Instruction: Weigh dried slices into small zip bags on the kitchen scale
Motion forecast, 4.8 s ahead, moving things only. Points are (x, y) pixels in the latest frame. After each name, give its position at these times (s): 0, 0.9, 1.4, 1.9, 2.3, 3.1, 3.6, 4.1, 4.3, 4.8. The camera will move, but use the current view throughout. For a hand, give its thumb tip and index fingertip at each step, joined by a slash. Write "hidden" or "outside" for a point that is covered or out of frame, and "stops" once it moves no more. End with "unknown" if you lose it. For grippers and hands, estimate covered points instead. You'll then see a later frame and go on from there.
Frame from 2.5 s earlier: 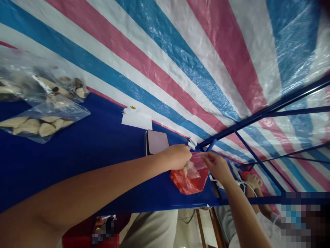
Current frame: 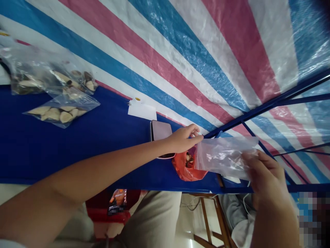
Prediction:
small clear zip bag: hidden (116, 144) (111, 146) (112, 148) (111, 147) (115, 123) stops
small clear zip bag: hidden (168, 147) (173, 162) (174, 166) (169, 167) (160, 172) (119, 158) (113, 160) (115, 159) (110, 161)
left hand: (200, 136)/(198, 135) (106, 138)/(101, 122) (131, 153)/(133, 136) (136, 153)/(139, 137) (136, 156)/(140, 140) (146, 144)/(149, 133) (119, 165)/(124, 148) (118, 168)/(125, 148) (115, 170)/(121, 148) (94, 171)/(100, 145)

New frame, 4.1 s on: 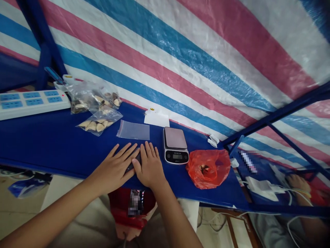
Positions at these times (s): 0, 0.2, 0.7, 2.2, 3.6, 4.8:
small clear zip bag: (133, 162) (133, 161) (130, 162) (135, 162) (134, 161) (139, 167)
left hand: (136, 169)/(142, 152) (134, 171)/(139, 152) (118, 170)/(123, 149) (122, 162)/(121, 155) (119, 158)/(115, 147) (125, 156)/(121, 148)
right hand: (133, 160)/(140, 145) (135, 159)/(141, 145) (146, 159)/(151, 146) (158, 184)/(153, 173) (162, 183)/(160, 175) (164, 181)/(161, 174)

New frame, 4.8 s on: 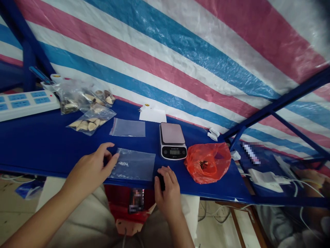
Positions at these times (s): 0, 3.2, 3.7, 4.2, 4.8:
small clear zip bag: (133, 165) (131, 119) stops
pair of clear zip bags for pale dried slices: (91, 118) hidden hidden (205, 184) (228, 197)
right hand: (160, 179)/(157, 171) (159, 177)/(156, 173) (160, 178)/(157, 173) (224, 207)/(203, 174) (240, 197)/(234, 184)

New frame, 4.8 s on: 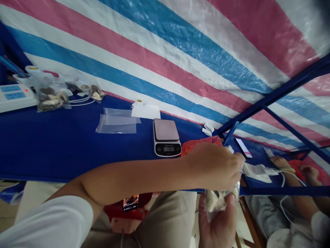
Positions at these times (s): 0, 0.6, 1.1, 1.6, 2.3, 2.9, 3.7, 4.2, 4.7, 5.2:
pair of clear zip bags for pale dried slices: (221, 193) (208, 189) (233, 194) (242, 199) (246, 199) (243, 200) (235, 158) (215, 153) (210, 155) (208, 155)
red plastic bag: (202, 146) (202, 146) (202, 146) (197, 158) (200, 157) (199, 158) (193, 158) (194, 161) stops
left hand: (234, 170)/(228, 169) (218, 172)/(204, 166) (229, 157)/(223, 150) (199, 156)/(203, 154) (204, 175)/(214, 165) (205, 163)/(212, 152) (205, 133)/(206, 128) (205, 146)/(210, 136) (207, 145)/(206, 142) (205, 142)/(206, 145)

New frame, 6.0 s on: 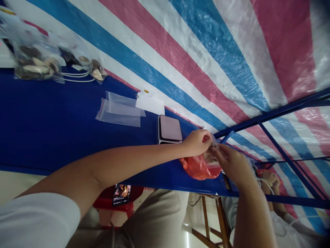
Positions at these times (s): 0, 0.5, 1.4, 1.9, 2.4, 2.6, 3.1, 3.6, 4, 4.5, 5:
pair of clear zip bags for pale dried slices: (211, 156) (216, 152) (203, 150) (194, 149) (119, 154) (118, 154) (112, 152) (116, 151) stops
red plastic bag: (200, 164) (200, 164) (206, 160) stops
left hand: (211, 141)/(211, 143) (215, 140)/(216, 137) (228, 135)/(221, 132) (180, 138)/(175, 134) (103, 148)/(94, 128) (100, 147)/(101, 131) (99, 150)/(107, 137) (100, 151)/(108, 135) (114, 156)/(120, 138) (104, 166)/(106, 134) (105, 162)/(112, 132)
right hand: (213, 149)/(211, 151) (220, 144)/(218, 146) unknown

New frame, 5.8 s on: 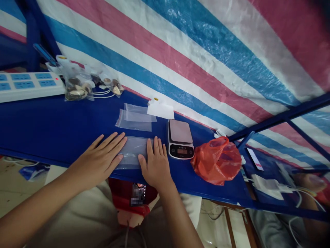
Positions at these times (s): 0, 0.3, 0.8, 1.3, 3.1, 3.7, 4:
pair of clear zip bags for pale dried slices: (133, 152) (134, 152) (134, 152) (137, 150) (138, 112) stops
left hand: (122, 157)/(130, 140) (120, 156)/(128, 139) (122, 146)/(109, 131) (127, 142)/(118, 130) (129, 106)/(125, 102) (88, 92)/(87, 92) unknown
right hand: (140, 156)/(149, 140) (152, 157)/(156, 142) (163, 157)/(159, 149) (162, 158)/(158, 150) (164, 157)/(163, 149) stops

